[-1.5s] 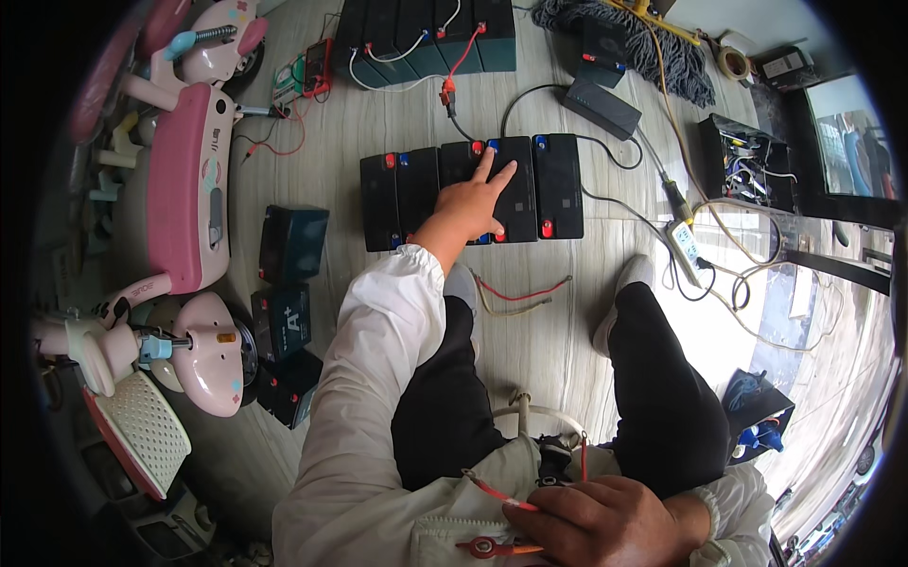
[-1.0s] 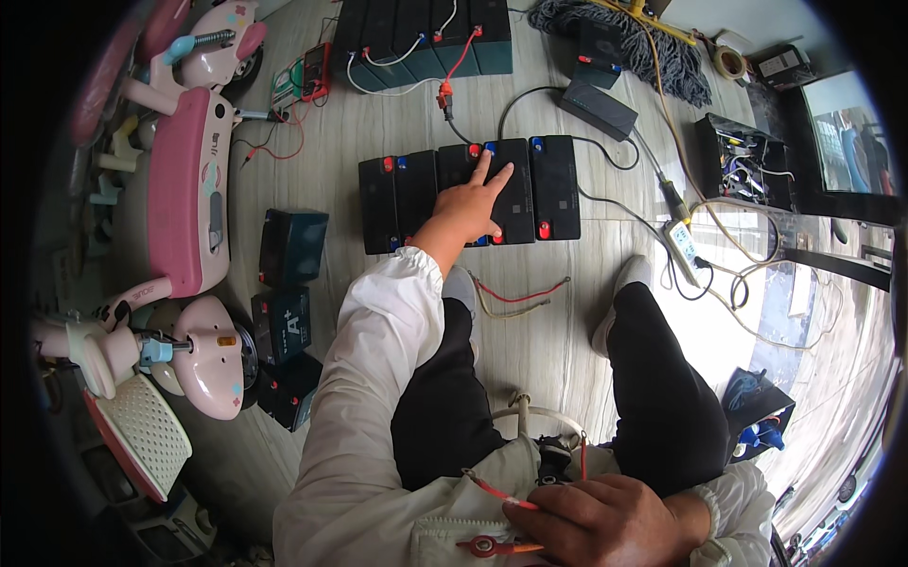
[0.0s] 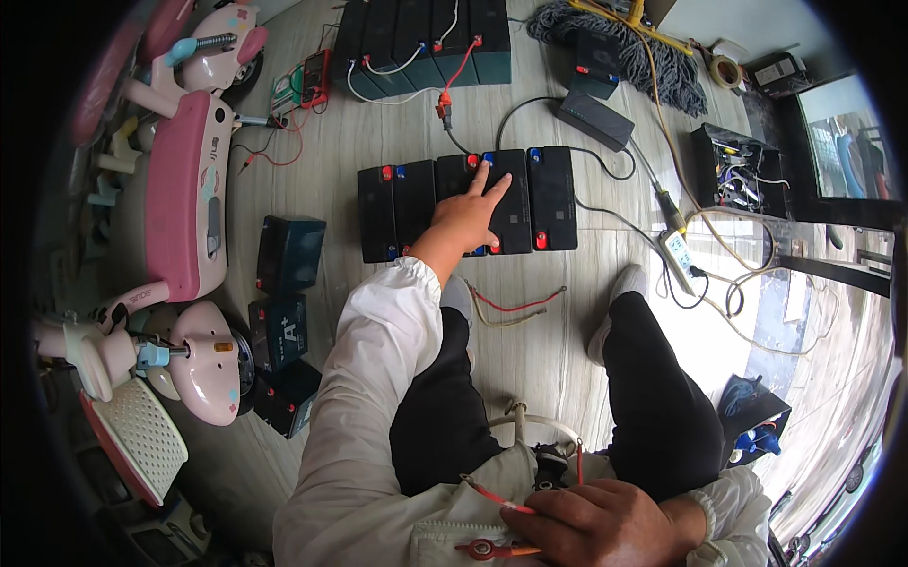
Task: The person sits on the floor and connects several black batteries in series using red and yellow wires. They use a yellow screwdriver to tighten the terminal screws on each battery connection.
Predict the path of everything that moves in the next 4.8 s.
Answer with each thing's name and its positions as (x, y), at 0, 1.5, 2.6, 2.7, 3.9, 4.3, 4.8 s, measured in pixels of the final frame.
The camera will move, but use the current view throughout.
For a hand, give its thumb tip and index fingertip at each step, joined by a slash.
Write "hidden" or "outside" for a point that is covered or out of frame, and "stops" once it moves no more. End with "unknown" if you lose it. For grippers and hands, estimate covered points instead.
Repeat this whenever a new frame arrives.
left hand: (489, 245)/(507, 177) (433, 291)/(408, 259) (430, 289)/(402, 252) stops

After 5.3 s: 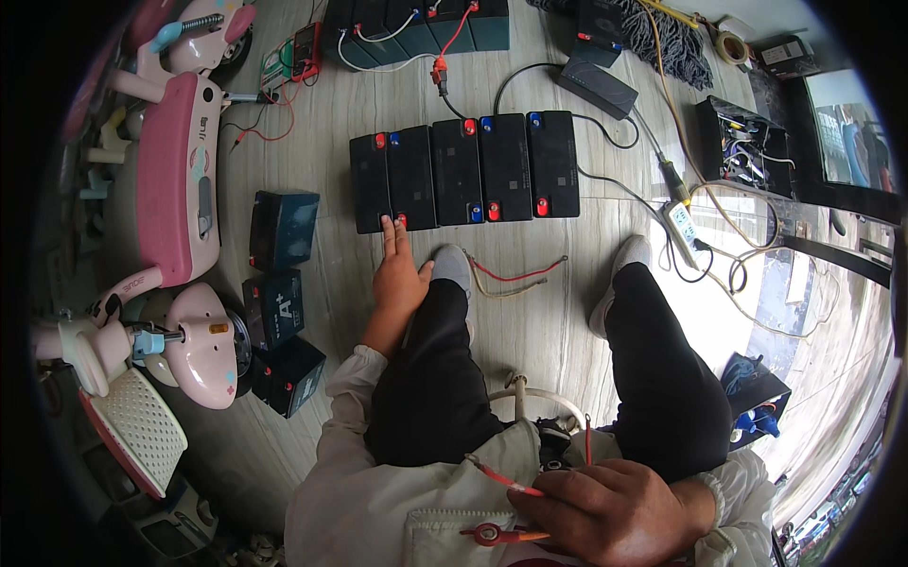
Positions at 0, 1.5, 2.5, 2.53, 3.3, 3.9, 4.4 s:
orange wire with ring terminals: (532, 536) (530, 534) (535, 518) (541, 512) (592, 392) (576, 328) (599, 340)
short red wire: (531, 492) (528, 492) (538, 469) (545, 456) (542, 232) (459, 209) (454, 199)
left hand: (426, 263)/(395, 219) (428, 262)/(394, 218) (428, 263)/(396, 218) (428, 263)/(396, 218) (443, 339)/(501, 302) (393, 319)/(415, 295) (464, 313)/(470, 293)
right hand: (546, 527)/(527, 495) (546, 526)/(525, 495) (552, 505)/(529, 479) (553, 499)/(530, 473) (592, 360)/(534, 388) (569, 314)/(513, 332) (677, 269)/(596, 265)

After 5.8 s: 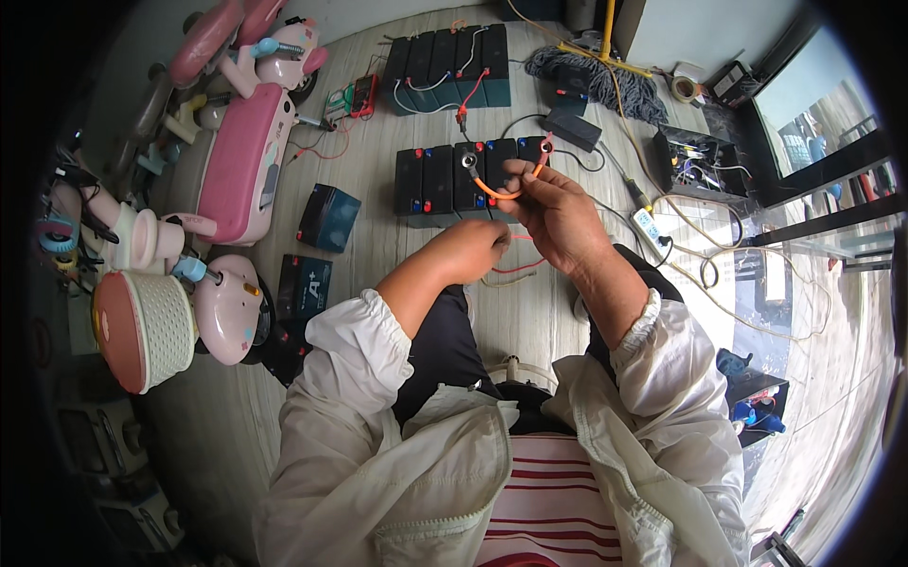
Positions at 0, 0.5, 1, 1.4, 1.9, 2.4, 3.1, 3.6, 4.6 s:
orange wire with ring terminals: (508, 194) (507, 198) (503, 202) (509, 180) (401, 188) (389, 229) (386, 119) (336, 158) (395, 175)
short red wire: (519, 237) (514, 255) (501, 252) (524, 241) stops
yellow and black screwdriver: (633, 186) (633, 186) (633, 186) (633, 186) (633, 186) (633, 186) (647, 176) (560, 88) (406, 107)
left hand: (505, 248)/(500, 243) (505, 251)/(500, 248) (507, 245)/(505, 233) (499, 185)/(512, 173) (380, 176)/(408, 171) (364, 211)/(392, 218) (367, 110)/(389, 117) (332, 152)/(345, 151) (388, 171)/(400, 171)
right hand: (528, 172)/(508, 167) (528, 176)/(506, 170) (526, 180)/(506, 171) (530, 168)/(512, 159) (680, 131)/(663, 120) (653, 223)/(654, 218) (651, 182)/(649, 179) (580, 71)/(584, 63) (405, 98)/(409, 86)

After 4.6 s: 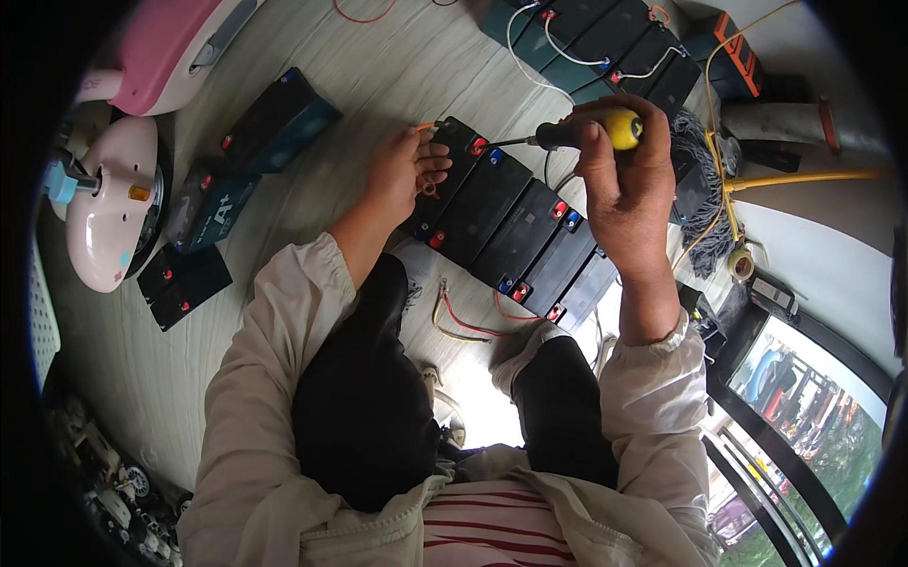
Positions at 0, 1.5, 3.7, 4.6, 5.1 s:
orange wire with ring terminals: (417, 139) (419, 143) (433, 144) stops
yellow and black screwdriver: (560, 135) (535, 120) (509, 127) (500, 122) (508, 123)
left hand: (412, 127)/(429, 134) (419, 132)/(435, 138) (437, 129)/(450, 133) stops
right hand: (580, 127)/(604, 106) (557, 117)/(576, 78) (528, 155)/(545, 111) (515, 113)/(517, 79) (522, 113)/(535, 77)

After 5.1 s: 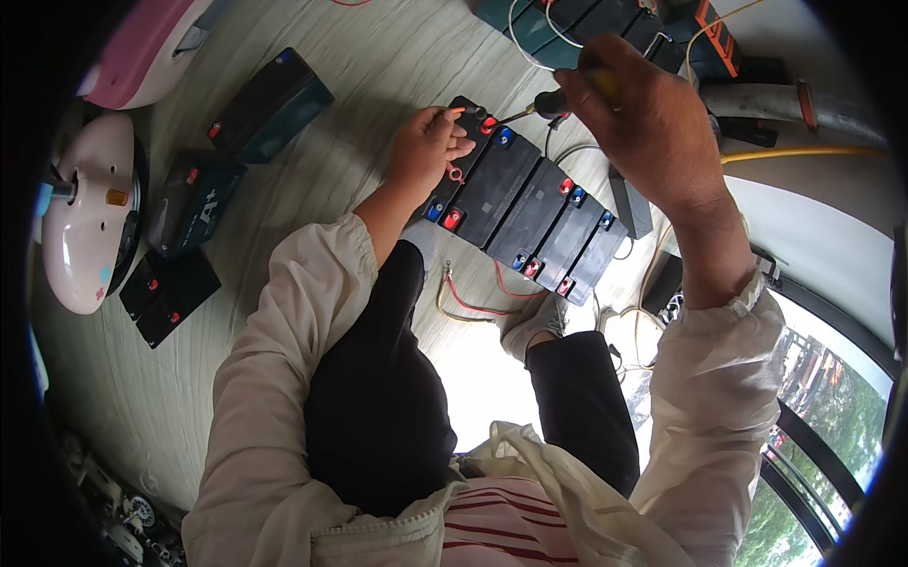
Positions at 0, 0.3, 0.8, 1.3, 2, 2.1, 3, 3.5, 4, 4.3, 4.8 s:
orange wire with ring terminals: (444, 123) (444, 124) (444, 123) (444, 123) (454, 77) (461, 77) stops
yellow and black screwdriver: (555, 102) (552, 104) (552, 99) (554, 108) (553, 109) (553, 109) (559, 108) (560, 111) (564, 116) (562, 120) (572, 115)
left hand: (449, 111)/(461, 115) (449, 111)/(461, 116) (449, 112)/(462, 115) (446, 108)/(458, 112) (461, 81)/(456, 81) (465, 83)/(460, 84) (469, 88)/(467, 91) stops
right hand: (569, 93)/(580, 62) (572, 96)/(583, 61) (574, 92)/(580, 54) (565, 99)/(586, 65) (570, 122)/(594, 86) (572, 135)/(596, 96) (577, 102)/(589, 62) (583, 111)/(592, 73) (587, 121)/(597, 90) (593, 134)/(591, 98) (616, 133)/(599, 88)

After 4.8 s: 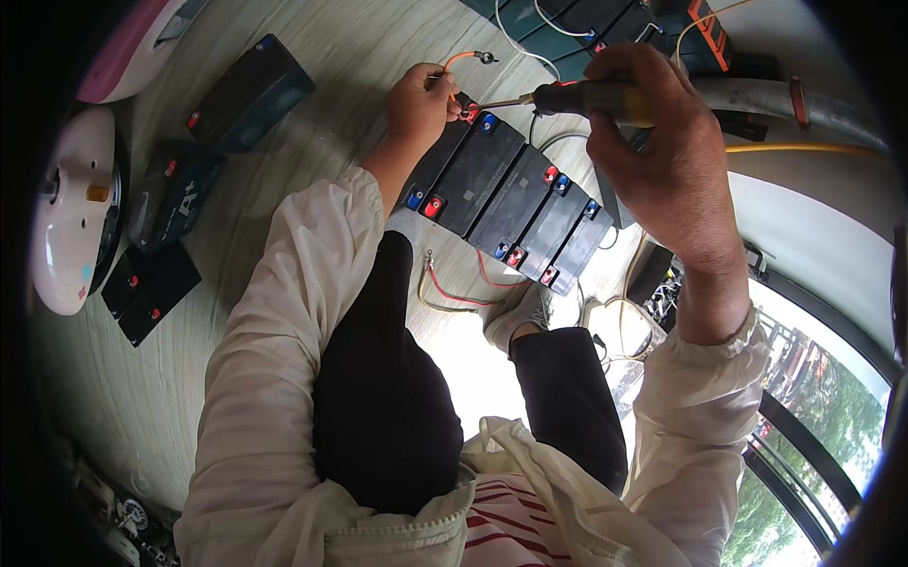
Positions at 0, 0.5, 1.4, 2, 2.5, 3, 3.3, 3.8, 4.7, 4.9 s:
orange wire with ring terminals: (448, 62) (450, 59) (463, 65) (474, 70) (483, 77) (487, 80) stops
yellow and black screwdriver: (559, 98) (554, 99) (541, 98) (537, 92) stops
left hand: (451, 75)/(451, 76) (452, 72)/(453, 73) (465, 78)/(462, 77) (469, 99)/(472, 77) (472, 120)/(469, 113) stops
right hand: (605, 117)/(588, 70) (590, 118)/(590, 71) (573, 104)/(575, 69) (551, 81)/(578, 56) (556, 104)/(581, 76) (550, 79)/(574, 51) (544, 77)/(559, 41) (548, 72)/(564, 35) (543, 88)/(569, 48) (549, 82)/(564, 43)

